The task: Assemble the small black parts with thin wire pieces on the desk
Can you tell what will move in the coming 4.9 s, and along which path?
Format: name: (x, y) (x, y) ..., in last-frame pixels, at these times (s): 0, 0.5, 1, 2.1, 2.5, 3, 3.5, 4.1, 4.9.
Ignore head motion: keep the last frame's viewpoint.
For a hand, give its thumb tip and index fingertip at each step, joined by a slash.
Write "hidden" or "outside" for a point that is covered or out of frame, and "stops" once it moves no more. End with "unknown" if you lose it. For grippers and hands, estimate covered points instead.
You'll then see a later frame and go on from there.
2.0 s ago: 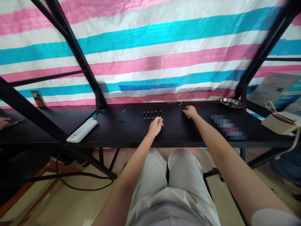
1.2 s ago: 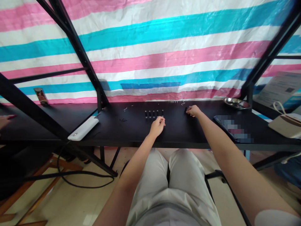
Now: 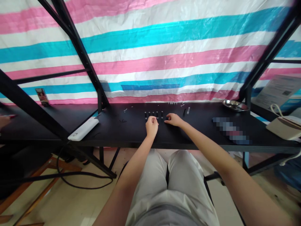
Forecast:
small black cylindrical part: (162, 115) (164, 118) (165, 120) (165, 121) (165, 121) (165, 121) (166, 120) (167, 119) (179, 115)
right hand: (165, 122)/(167, 118) (165, 121)/(164, 120) (169, 120)/(166, 118) (167, 121)/(166, 121) (166, 121)/(166, 121) (166, 121)/(166, 121) (168, 121)/(168, 121) (170, 121)/(169, 121) (177, 116)/(177, 118)

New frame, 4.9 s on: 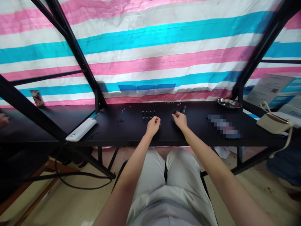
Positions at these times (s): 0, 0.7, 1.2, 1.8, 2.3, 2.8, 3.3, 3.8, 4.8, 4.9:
small black cylindrical part: (175, 114) (181, 111) (181, 111) (186, 111) stops
small black cylindrical part: (154, 114) (154, 114) (154, 114) (154, 114) (154, 114) (154, 114) (154, 114) (154, 114) (161, 118) (164, 118)
left hand: (159, 120)/(160, 122) (159, 121)/(160, 122) (159, 121)/(160, 122) (159, 121)/(161, 122) (160, 121)/(161, 123) (160, 121)/(161, 123) (159, 120)/(152, 111) (160, 121)/(152, 110) (163, 116)/(162, 116) (164, 116)/(163, 116)
right hand: (173, 115)/(173, 116) (181, 113)/(182, 114) (181, 114)/(182, 114) (183, 114)/(186, 114) (183, 114)/(186, 114) (183, 114)/(187, 114) (185, 118)/(185, 118) (177, 119)/(177, 120) (170, 118)/(171, 118) (168, 118)/(168, 117)

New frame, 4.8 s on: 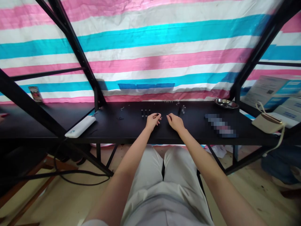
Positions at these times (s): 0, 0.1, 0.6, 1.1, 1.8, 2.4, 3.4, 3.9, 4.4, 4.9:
small black cylindrical part: (159, 117) (163, 116) (163, 117) (164, 116) (165, 113) (163, 119) (180, 111) (183, 113) stops
left hand: (161, 115)/(160, 115) (162, 115)/(162, 115) (163, 117)/(162, 116) (161, 114)/(160, 117) (161, 117)/(160, 116) (163, 117)/(162, 118) (162, 118)/(161, 119) (162, 118)/(161, 119) (152, 115)/(146, 109) (155, 116)/(148, 109)
right hand: (168, 117)/(169, 117) (166, 117)/(166, 115) (167, 117)/(165, 118) (167, 117)/(166, 117) (168, 117)/(166, 116) (164, 121)/(163, 121) (180, 114)/(180, 115) (182, 115)/(184, 115) (183, 116)/(186, 114) (186, 113)/(186, 111)

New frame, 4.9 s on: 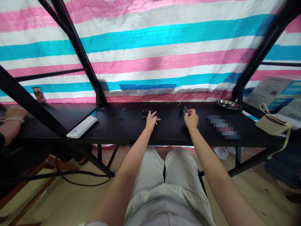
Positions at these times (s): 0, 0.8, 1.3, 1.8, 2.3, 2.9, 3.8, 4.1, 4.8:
small black cylindrical part: (151, 113) (161, 117) (165, 117) (165, 117) (167, 117) (165, 117) (166, 120) (166, 120) (182, 114)
left hand: (157, 116)/(150, 109) (159, 116)/(160, 115) (162, 117)/(163, 116) (162, 116)/(163, 116) (162, 116)/(162, 116) (161, 113)/(161, 119) (166, 121)/(166, 120) stops
right hand: (187, 114)/(188, 111) (170, 118)/(169, 115) (169, 119)/(168, 118) (169, 118)/(168, 117) (170, 117)/(169, 117) (169, 119)/(168, 115) (168, 122)/(166, 121) (168, 122)/(166, 120) (182, 116)/(182, 117)

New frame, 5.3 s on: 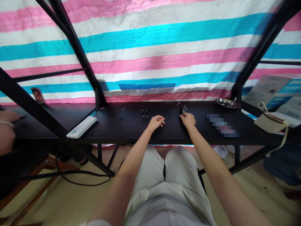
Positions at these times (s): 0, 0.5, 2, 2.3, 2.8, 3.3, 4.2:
small black cylindrical part: (147, 113) (147, 113) (146, 112) (147, 114) (141, 107) (137, 102) (131, 86)
left hand: (164, 119)/(164, 120) (164, 120)/(164, 120) (153, 114)/(144, 109) (154, 116)/(152, 111) (155, 114)/(153, 106) (137, 102)/(137, 97) (132, 89)/(130, 83)
right hand: (181, 115)/(182, 116) (183, 116)/(185, 117) (184, 113)/(190, 112) (184, 113)/(189, 112) (185, 112)/(189, 112) (185, 109)/(188, 109) (185, 108)/(187, 108)

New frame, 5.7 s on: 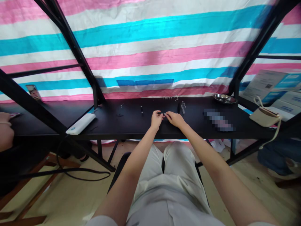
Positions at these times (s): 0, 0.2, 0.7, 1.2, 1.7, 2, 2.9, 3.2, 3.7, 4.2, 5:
small black cylindrical part: (160, 113) (163, 114) (163, 114) (164, 113) (163, 116) (164, 117) (180, 112) (180, 112) (182, 113) hidden hidden
left hand: (162, 114)/(161, 112) (161, 113)/(161, 112) (161, 113)/(162, 112) (159, 113)/(159, 112) (162, 115)/(163, 115) (163, 116)/(163, 116) (161, 117)/(162, 116) (161, 117)/(162, 116) (161, 118)/(162, 116) (148, 112)/(138, 112) (145, 108)/(147, 109)
right hand: (166, 115)/(165, 115) (167, 115)/(165, 114) (167, 116)/(165, 112) (168, 115)/(167, 114) (166, 117)/(164, 116) (166, 118)/(164, 118) (179, 113)/(180, 114) (180, 113)/(181, 113) (182, 113)/(184, 115) (181, 114)/(185, 115) (183, 111)/(183, 109)

